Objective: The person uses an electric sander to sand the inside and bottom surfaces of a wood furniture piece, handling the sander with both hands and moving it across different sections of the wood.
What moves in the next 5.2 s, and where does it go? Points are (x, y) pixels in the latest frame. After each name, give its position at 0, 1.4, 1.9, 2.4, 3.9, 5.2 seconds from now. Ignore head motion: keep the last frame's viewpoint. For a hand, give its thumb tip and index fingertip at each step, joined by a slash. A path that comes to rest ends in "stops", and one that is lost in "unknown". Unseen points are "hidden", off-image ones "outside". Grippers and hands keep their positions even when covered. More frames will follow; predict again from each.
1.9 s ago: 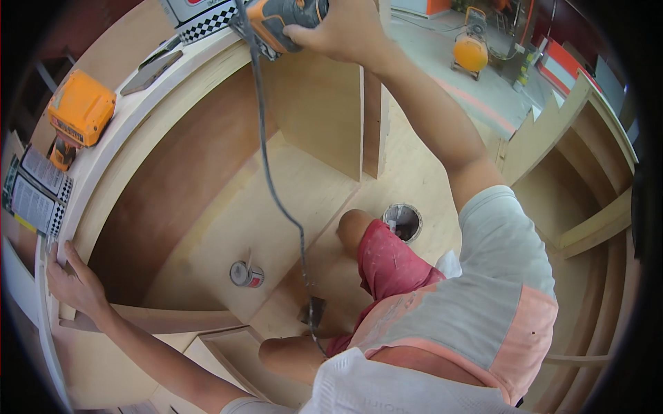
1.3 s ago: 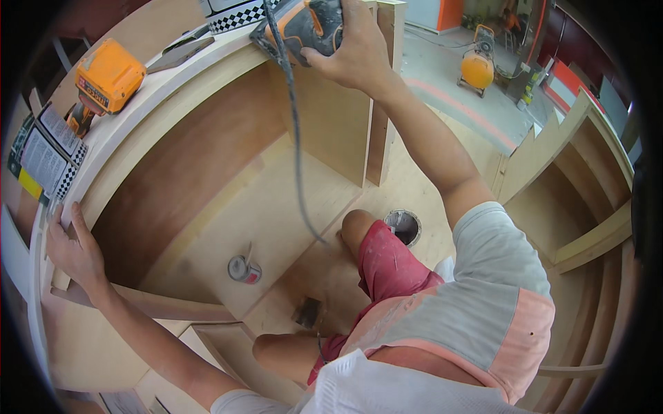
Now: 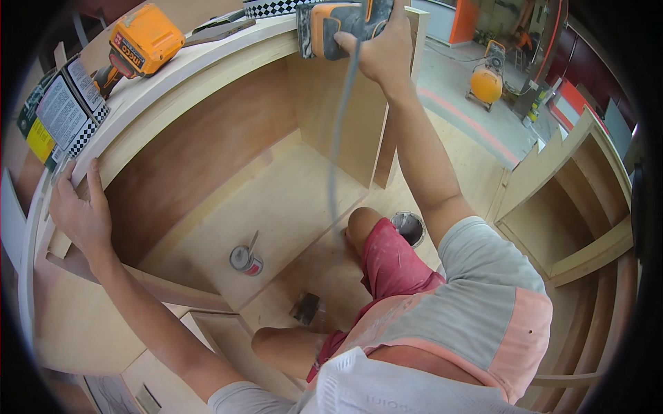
orange and grey electric sander: (340, 27) (374, 25) (381, 22) (354, 22) (341, 25) (332, 34)
left hand: (88, 163)/(68, 162) (78, 176)/(61, 176) (82, 172)/(63, 173) (82, 169)/(61, 172) (91, 159)/(71, 157) (94, 161)/(74, 156)
right hand: (347, 31)/outside (395, 21)/outside (402, 19)/(426, 1) (362, 23)/outside (346, 33)/outside (337, 42)/outside

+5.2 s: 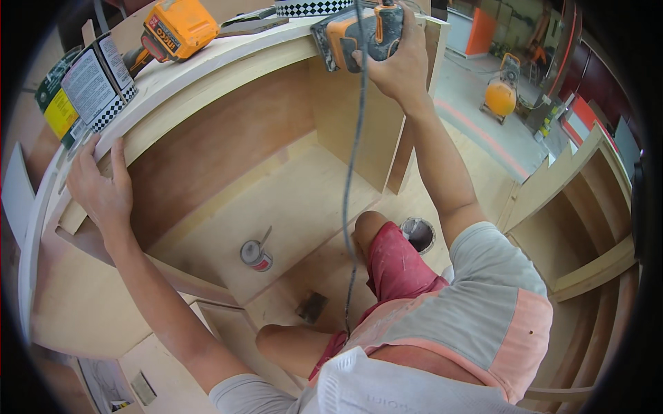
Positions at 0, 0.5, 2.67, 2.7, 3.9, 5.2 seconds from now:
orange and grey electric sander: (354, 38) (332, 31) (306, 39) (300, 40) (194, 268) (250, 269)
left hand: (114, 141)/(94, 135) (111, 144)/(90, 139) (130, 181)/(119, 183) (191, 187)/(181, 183) (217, 263)/(135, 269) (255, 286)/(250, 287)
right hand: (359, 46)/(407, 1) (335, 34)/outside (320, 37)/outside (312, 37)/outside (199, 263)/(186, 264) (71, 185)/(69, 170)

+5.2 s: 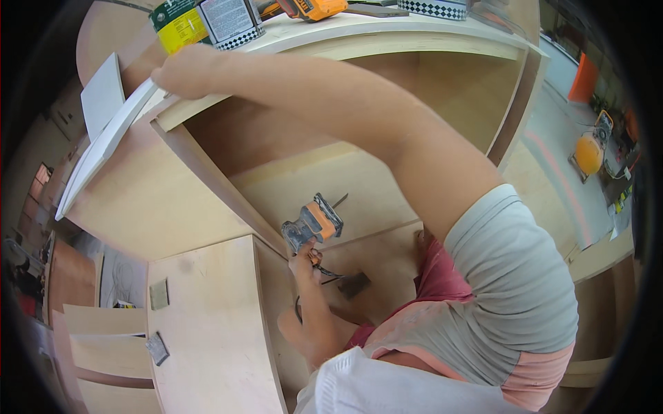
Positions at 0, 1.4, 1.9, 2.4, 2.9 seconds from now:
orange and grey electric sander: (313, 223) (288, 260) (290, 255) (288, 256) (282, 258)
small pale sandpaper sheet: hidden (301, 35) (252, 49) (235, 54) (157, 109)
left hand: (312, 239)/(306, 239) (292, 280)/(285, 283) (296, 278)/(287, 278) (294, 278)/(288, 278) (289, 278)/(283, 275)
right hand: (177, 93)/(179, 82) (343, 25)/(309, 27) (279, 25)/(252, 37) (265, 33)/(232, 45) (187, 73)/(172, 85)

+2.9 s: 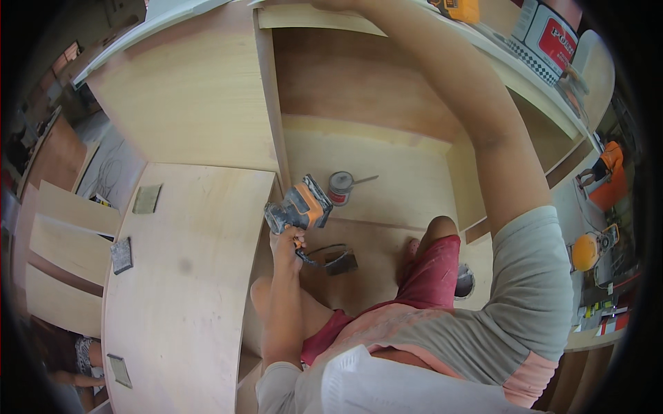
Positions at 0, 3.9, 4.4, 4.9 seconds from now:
orange and grey electric sander: (299, 208) (456, 54) (361, 17) (299, 17)
left hand: (298, 230)/(293, 225) (451, 43)/(496, 19) (374, 28)/outside (311, 28)/outside

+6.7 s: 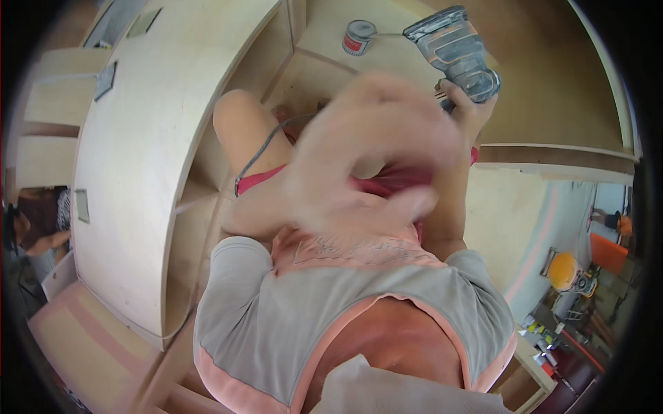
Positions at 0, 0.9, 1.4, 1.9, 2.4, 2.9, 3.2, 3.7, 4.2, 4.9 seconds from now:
orange and grey electric sander: (456, 54) (350, 26) (266, 133) (266, 177) (270, 174) (255, 185) (267, 169) (264, 177) (266, 156) (337, 81)
left hand: (426, 197)/(443, 143) (316, 176)/(300, 144) (316, 156)/(307, 152) (270, 193)/(278, 174) (263, 192)/(266, 181) (252, 204)/(256, 193) (263, 189)/(274, 181) (266, 196)/(276, 190) (292, 180)/(299, 181) (338, 187)/(295, 186)
right hand: (451, 82)/(478, 70) (389, 30)/(365, 17) (287, 127)/(278, 129) (281, 181)/(274, 171) (276, 188)/(273, 181) (261, 204)/(259, 194) (274, 186)/(274, 180) (272, 192)/(269, 184) (279, 166)/(281, 143) (354, 98)/(314, 59)

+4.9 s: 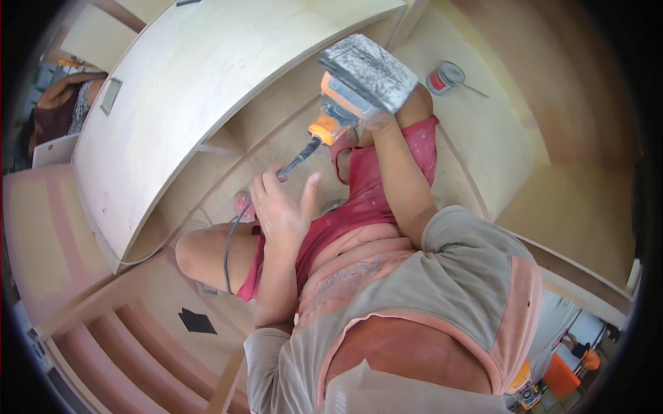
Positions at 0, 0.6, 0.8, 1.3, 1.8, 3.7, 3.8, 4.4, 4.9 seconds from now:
orange and grey electric sander: (357, 88) (260, 164) (256, 164) (263, 170) (258, 165) (253, 155) (251, 155) (273, 153) (270, 172)
left hand: (319, 180)/(281, 165) (278, 190)/(264, 192) (279, 175)/(275, 185) (255, 185)/(259, 172) (253, 182)/(258, 170) (252, 166)/(266, 162) (251, 166)/(265, 163) (268, 162)/(279, 160) (266, 180)/(274, 175)
right hand: (365, 107)/(345, 62) (276, 176)/(268, 155) (266, 177)/(264, 159) (271, 191)/(277, 157) (260, 180)/(272, 158) (258, 159)/(263, 159) (257, 159)/(262, 159) (279, 47)/(286, 20) (281, 45)/(287, 25)

